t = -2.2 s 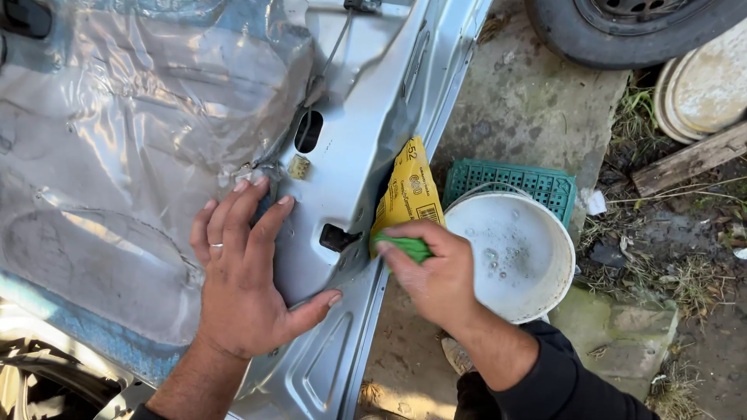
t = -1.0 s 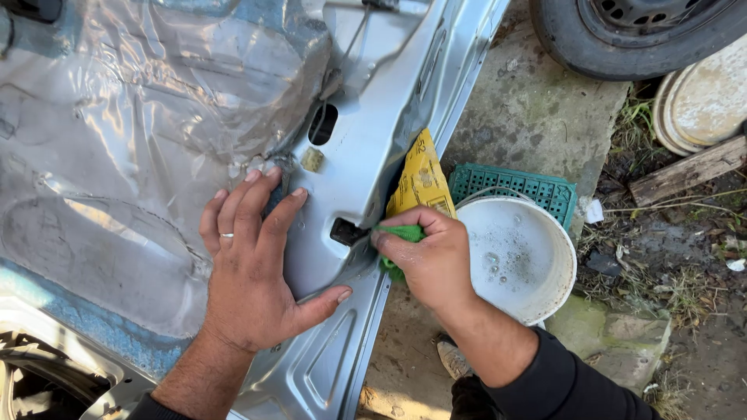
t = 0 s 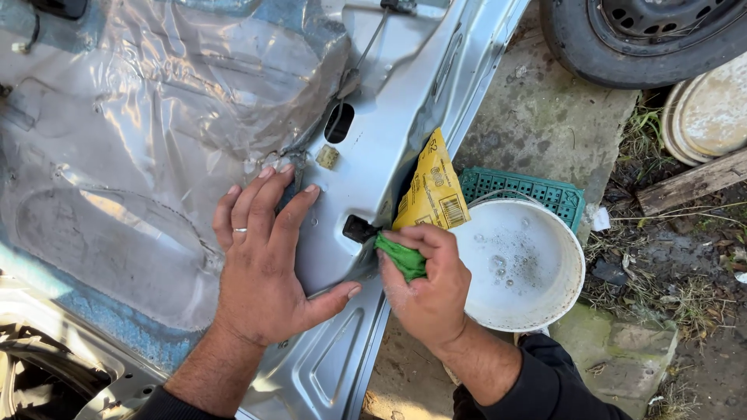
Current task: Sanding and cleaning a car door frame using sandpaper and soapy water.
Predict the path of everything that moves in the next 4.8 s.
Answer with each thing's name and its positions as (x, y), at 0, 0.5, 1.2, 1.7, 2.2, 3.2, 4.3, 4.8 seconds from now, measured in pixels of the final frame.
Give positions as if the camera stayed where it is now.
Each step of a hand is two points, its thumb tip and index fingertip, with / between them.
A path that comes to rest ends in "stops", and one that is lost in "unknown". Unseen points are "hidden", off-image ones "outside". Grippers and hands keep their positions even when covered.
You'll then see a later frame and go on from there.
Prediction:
green cloth: (403, 257) (406, 259) (417, 250) (391, 343) (298, 377) (296, 303) stops
yellow-backed sandpaper sheet: (431, 189) (431, 189) (431, 189) (431, 189) (415, 196) (507, 244) (385, 223) (396, 219)
left hand: (365, 287)/(314, 190) (365, 290)/(313, 192) (365, 290)/(314, 192) (353, 383)/(309, 257) (254, 361)/(244, 336) (304, 254)/(282, 226) (308, 244)/(273, 214) (311, 245)/(271, 211)
right hand: (383, 260)/(410, 233) (381, 260)/(394, 240) (384, 261)/(392, 245) (367, 351)/(395, 339) (400, 178)/(415, 194) (521, 250)/(518, 239) (372, 321)/(364, 235) (382, 324)/(377, 235)

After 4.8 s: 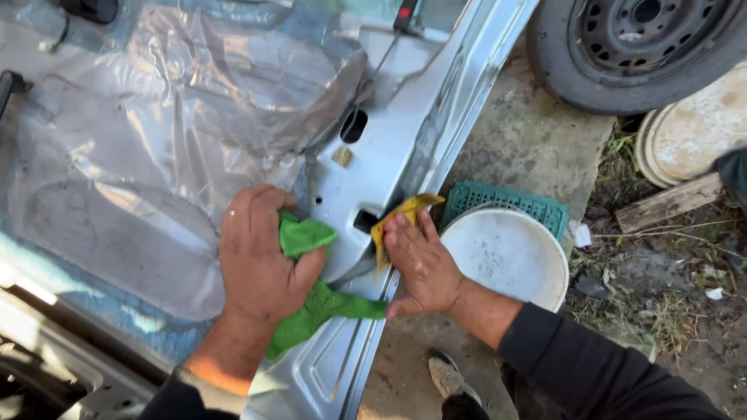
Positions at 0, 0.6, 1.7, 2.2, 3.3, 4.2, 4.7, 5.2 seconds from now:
green cloth: (309, 292) (311, 290) (314, 289) (309, 287) (311, 296) (306, 289) (315, 280) (323, 285)
yellow-backed sandpaper sheet: (400, 222) (410, 214) (398, 209) (406, 223) (408, 244) (542, 243) (512, 254) (484, 263)
left hand: (328, 236)/(293, 204) (328, 235)/(293, 202) (331, 239)/(293, 204) (320, 241)/(292, 196) (326, 232)/(294, 200) (318, 233)/(282, 194) (332, 243)/(301, 204) (334, 234)/(308, 197)
right hand: (385, 322)/(383, 235) (407, 302)/(385, 237) (393, 289)/(368, 238) (365, 349)/(372, 260) (346, 355)/(372, 275) (524, 305)/(545, 241) (494, 294)/(489, 269) (493, 245)/(485, 251)

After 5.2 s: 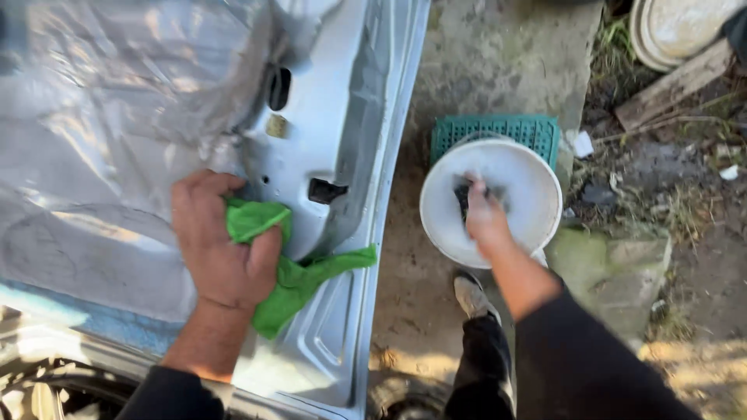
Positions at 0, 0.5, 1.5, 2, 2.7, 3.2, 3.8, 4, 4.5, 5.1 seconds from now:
green cloth: (284, 266) (275, 271) (291, 273) (284, 268) (277, 271) (288, 263) (288, 265) (293, 259) (292, 256) (300, 263)
yellow-backed sandpaper sheet: (473, 198) (370, 206) (383, 175) (334, 161) (349, 199) (392, 54) (363, 119) (355, 111) (353, 91) (368, 71)
left hand: (282, 212)/(243, 181) (280, 231)/(259, 184) (288, 223)/(257, 173) (284, 223)/(255, 169) (280, 221)/(251, 166) (286, 219)/(254, 166) (289, 215)/(257, 160) (286, 208)/(257, 155) (288, 221)/(260, 165) (290, 229)/(254, 170)
right hand: (476, 178)/(472, 186) (334, 250)/(366, 153) (339, 212)/(371, 121) (312, 219)/(350, 92) (307, 250)/(352, 139) (352, 108)/(382, 41) outside/(389, 38) outside/(374, 22) outside/(344, 32) (343, 31)/(344, 86)

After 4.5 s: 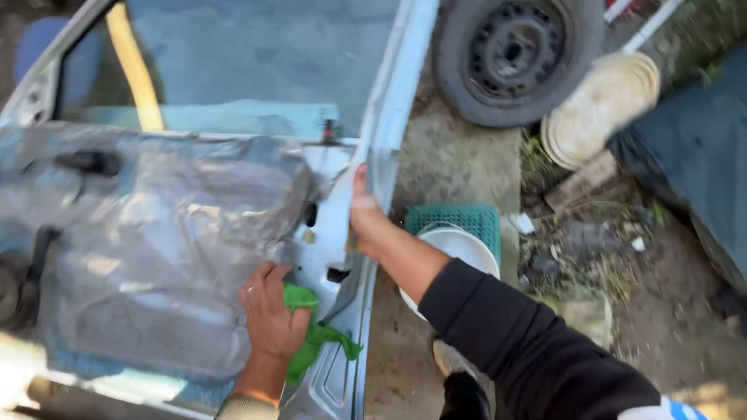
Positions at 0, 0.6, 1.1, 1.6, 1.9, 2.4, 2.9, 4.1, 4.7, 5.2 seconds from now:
yellow-backed sandpaper sheet: (353, 228) (361, 213) (363, 210) (376, 219) (379, 216) (385, 168) (381, 200) (376, 229) (387, 169) (387, 206)
left hand: (308, 309)/(292, 272) (310, 314)/(288, 275) (300, 320)/(281, 280) (294, 320)/(276, 282) (294, 319)/(276, 280) (296, 316)/(277, 277) (304, 315)/(283, 276) (295, 312)/(278, 275) (298, 312)/(279, 274) (301, 311)/(282, 272)
right hand: (363, 173)/(346, 189) (347, 195)/(346, 220) (336, 246)/(359, 183) (343, 251)/(368, 187) (343, 245)/(365, 187) (346, 200)/(371, 152) (353, 223)/(370, 181) (343, 256)/(365, 197) (354, 208)/(384, 150) (355, 234)/(373, 181)

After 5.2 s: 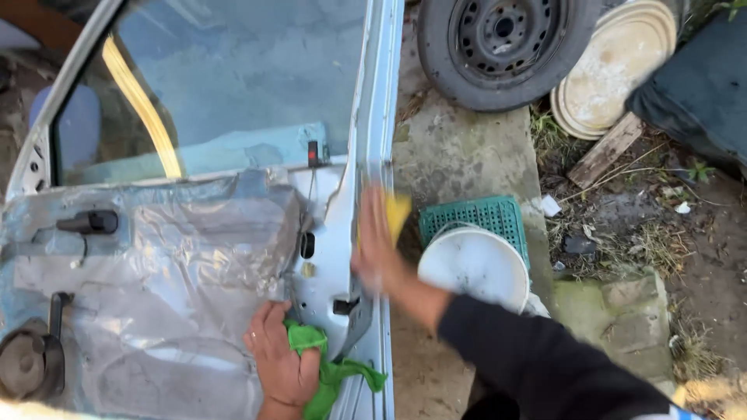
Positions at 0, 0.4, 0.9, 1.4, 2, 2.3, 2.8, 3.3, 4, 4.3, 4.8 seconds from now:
green cloth: (326, 369) (325, 367) (327, 366) (325, 366) (327, 365) (326, 368) (321, 353) (321, 363) (325, 354) (321, 347) (330, 347)
yellow-backed sandpaper sheet: (388, 216) (383, 244) (386, 260) (389, 249) (390, 224) (386, 270) (477, 277) (482, 265) (363, 149) (356, 109) (366, 109)
left hand: (317, 342)/(289, 303) (317, 341)/(289, 302) (317, 340)/(291, 301) (319, 340)/(289, 301) (318, 340)/(288, 300) (320, 340)/(288, 301) (320, 347)/(292, 307) (320, 356)/(290, 313) (325, 335)/(286, 299) (329, 339)/(287, 303) (333, 335)/(287, 300)
right hand: (357, 254)/(369, 190) (353, 298)/(360, 220) (352, 297)/(375, 236) (375, 278)/(371, 220) (364, 255)/(368, 204) (365, 297)/(378, 240) (477, 302)/(453, 278) (491, 259)/(480, 252) (384, 190)/(343, 147) (379, 139)/(341, 121) (397, 133)/(346, 123)

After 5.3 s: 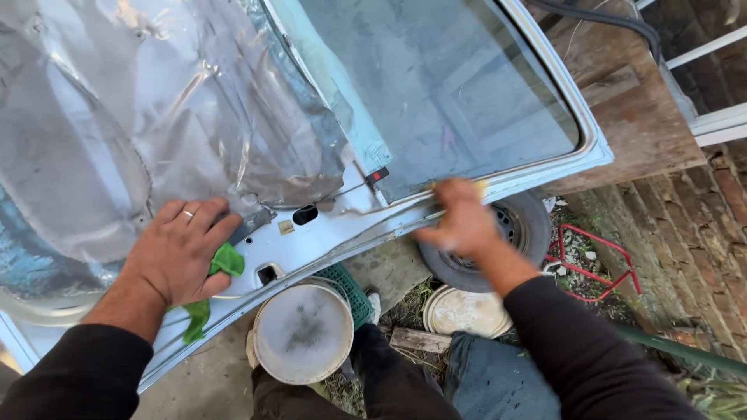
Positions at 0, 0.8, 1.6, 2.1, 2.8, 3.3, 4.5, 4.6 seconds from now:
green cloth: (217, 280) (208, 277) (197, 280) (210, 273) (213, 270) (203, 279) (210, 276) (211, 278)
yellow-backed sandpaper sheet: (458, 194) (562, 169) (532, 174) (436, 205) (504, 176) (465, 196) (417, 190) (483, 166)
left hand: (221, 275)/(231, 214) (221, 284)/(223, 216) (211, 283)/(214, 216) (221, 272)/(225, 209) (221, 268)/(227, 209) (215, 287)/(216, 217) (216, 273)/(223, 213) (221, 274)/(226, 212)
right hand: (414, 236)/(426, 194) (502, 198)/(522, 172) (481, 205)/(504, 172) (392, 256)/(414, 191) (467, 204)/(493, 164) (430, 226)/(461, 172) (392, 222)/(399, 183) (436, 196)/(451, 165)

